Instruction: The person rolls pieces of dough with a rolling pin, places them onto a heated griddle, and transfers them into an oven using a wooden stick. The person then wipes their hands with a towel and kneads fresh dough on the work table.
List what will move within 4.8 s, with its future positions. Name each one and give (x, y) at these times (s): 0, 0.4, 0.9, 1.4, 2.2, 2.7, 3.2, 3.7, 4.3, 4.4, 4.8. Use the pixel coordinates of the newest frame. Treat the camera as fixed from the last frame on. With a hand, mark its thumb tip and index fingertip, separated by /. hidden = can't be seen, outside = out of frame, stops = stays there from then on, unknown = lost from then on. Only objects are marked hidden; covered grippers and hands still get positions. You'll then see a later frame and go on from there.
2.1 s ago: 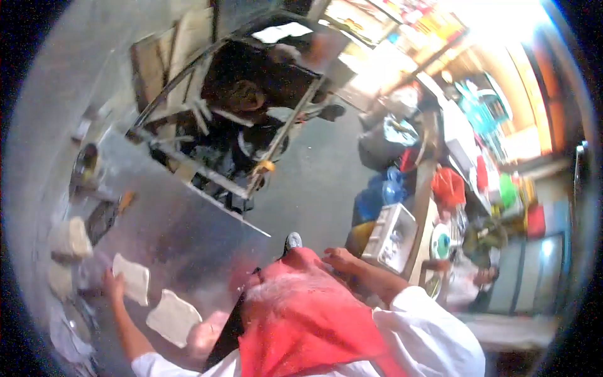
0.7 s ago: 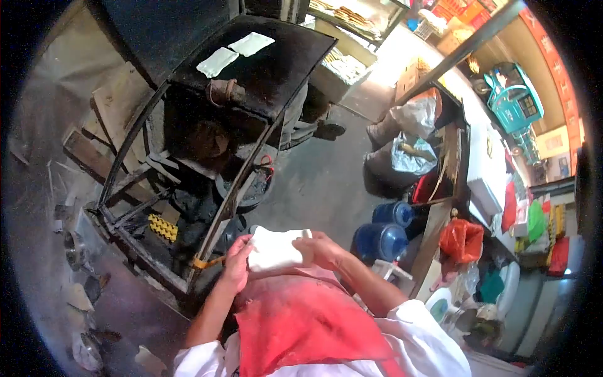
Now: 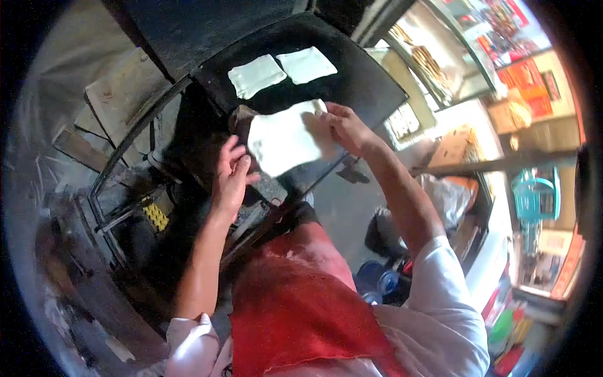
flat square dough sheet: (290, 138) (294, 109) (286, 109) (293, 114) (282, 91) (271, 89) stops
flat square dough sheet: (121, 349) (121, 349) (121, 349) (121, 349) (121, 349) (121, 349) (121, 349) (125, 343) (107, 339) (135, 317) (269, 208)
flat square dough sheet: (256, 75) (256, 75) (256, 75) (256, 75) (257, 62) stops
flat square dough sheet: (306, 65) (308, 59) (309, 58) (309, 58) (306, 49) (303, 55) stops
left hand: (243, 158)/(236, 141) (278, 94)/(262, 80) (306, 135)/(295, 115) (330, 125)/(310, 98) (280, 83)/(267, 67) (236, 194)/(218, 179) (143, 360)/(141, 360) (125, 348)/(121, 350) (116, 348)/(110, 332) (134, 341)/(130, 319) (238, 231)/(236, 204)
right hand: (320, 115)/(315, 114) (309, 83)/(311, 65) (316, 118)/(304, 93) (313, 90)/(306, 69) (314, 70)/(308, 58) (276, 113)/(270, 97) (221, 298)/(211, 282) (210, 305)/(203, 298) (142, 321)/(139, 309) (143, 307)/(146, 298) (298, 187)/(292, 189)

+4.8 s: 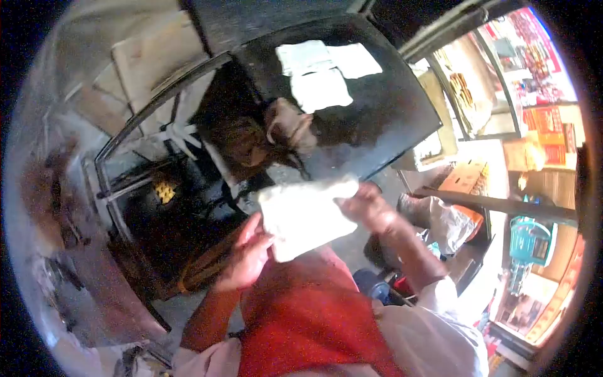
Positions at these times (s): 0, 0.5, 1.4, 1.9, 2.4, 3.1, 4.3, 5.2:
flat square dough sheet: (309, 216) (367, 98) (369, 91) hidden hidden hidden hidden hidden
wooden rolling pin: hidden hidden hidden hidden hidden hidden (74, 257) (61, 221)
large lump of dough: (59, 230) (59, 230) (59, 230) (59, 230) (59, 230) (59, 230) (59, 230) (51, 241)
left hand: (274, 235)/(271, 204) (307, 180)/(305, 166) (327, 128)/(324, 110) (256, 330)/(248, 326) (271, 345)/(270, 343) (216, 360)/(216, 358) (46, 257)/(46, 250) (46, 250)/(43, 246)
right hand: (338, 199)/(331, 198) (377, 108)/(379, 97) (363, 107)/(368, 85) (249, 315)/(231, 312) (203, 358)/(189, 359) (144, 346)/(131, 340) (78, 282)/(77, 273) (54, 257)/(49, 244)

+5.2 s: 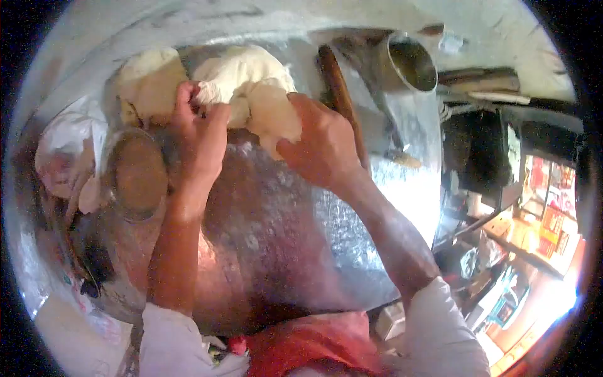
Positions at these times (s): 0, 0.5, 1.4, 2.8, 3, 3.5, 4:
large lump of dough: (251, 92) (273, 228) (286, 289) (286, 289) (286, 289) (272, 308) (270, 329)
cleaver with wooden handle: (375, 143) (375, 143) (363, 159) (403, 192) (411, 183) stops
small scrap of dough: hidden (279, 124) (279, 124) (219, 221) (257, 281) hidden hidden
left hand: (226, 99)/(207, 84) (245, 292)/(240, 279) (284, 268)/(271, 235) (229, 213)/(226, 204) (275, 285)/(271, 276) (267, 293)/(252, 270) (261, 310)/(253, 286)
right hand: (281, 140)/(292, 98) (325, 291)/(326, 262) (376, 201)/(380, 181) (406, 238)/(408, 234) (399, 239)/(407, 228) (303, 314)/(314, 286) (279, 324)/(285, 310)

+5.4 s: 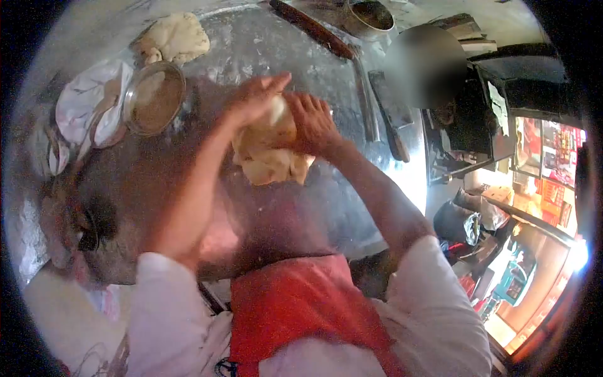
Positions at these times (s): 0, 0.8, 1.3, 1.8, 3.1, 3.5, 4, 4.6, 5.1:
large lump of dough: (271, 146) (277, 148) (275, 128) (271, 172) (266, 178) (267, 185) (265, 171) (269, 191) (256, 152)
left hand: (288, 88)/(281, 83) (291, 107)/(276, 97) (288, 130)/(280, 112) (260, 191)/(238, 166) (274, 144)/(260, 120) (264, 109)/(259, 106) (273, 132)/(265, 113) (279, 204)/(266, 178) (264, 108)/(253, 103)
right hand: (282, 135)/(289, 104) (282, 156)/(290, 108) (290, 135)/(290, 110) (292, 210)/(276, 192) (256, 142)/(273, 115) (270, 143)/(279, 128) (274, 142)/(272, 116) (278, 202)/(275, 173) (262, 133)/(269, 100)

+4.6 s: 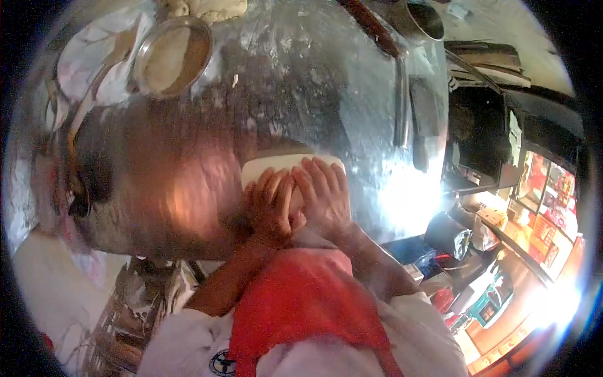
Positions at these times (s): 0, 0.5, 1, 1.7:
large lump of dough: (294, 184) (283, 136) (285, 109) (275, 111)
left hand: (303, 199)/(293, 169) (303, 90)/(288, 81) (306, 113)/(294, 87) (282, 133)/(274, 100)
right hand: (300, 196)/(304, 165) (296, 118)/(311, 83) (301, 118)/(306, 90) (280, 132)/(296, 101)

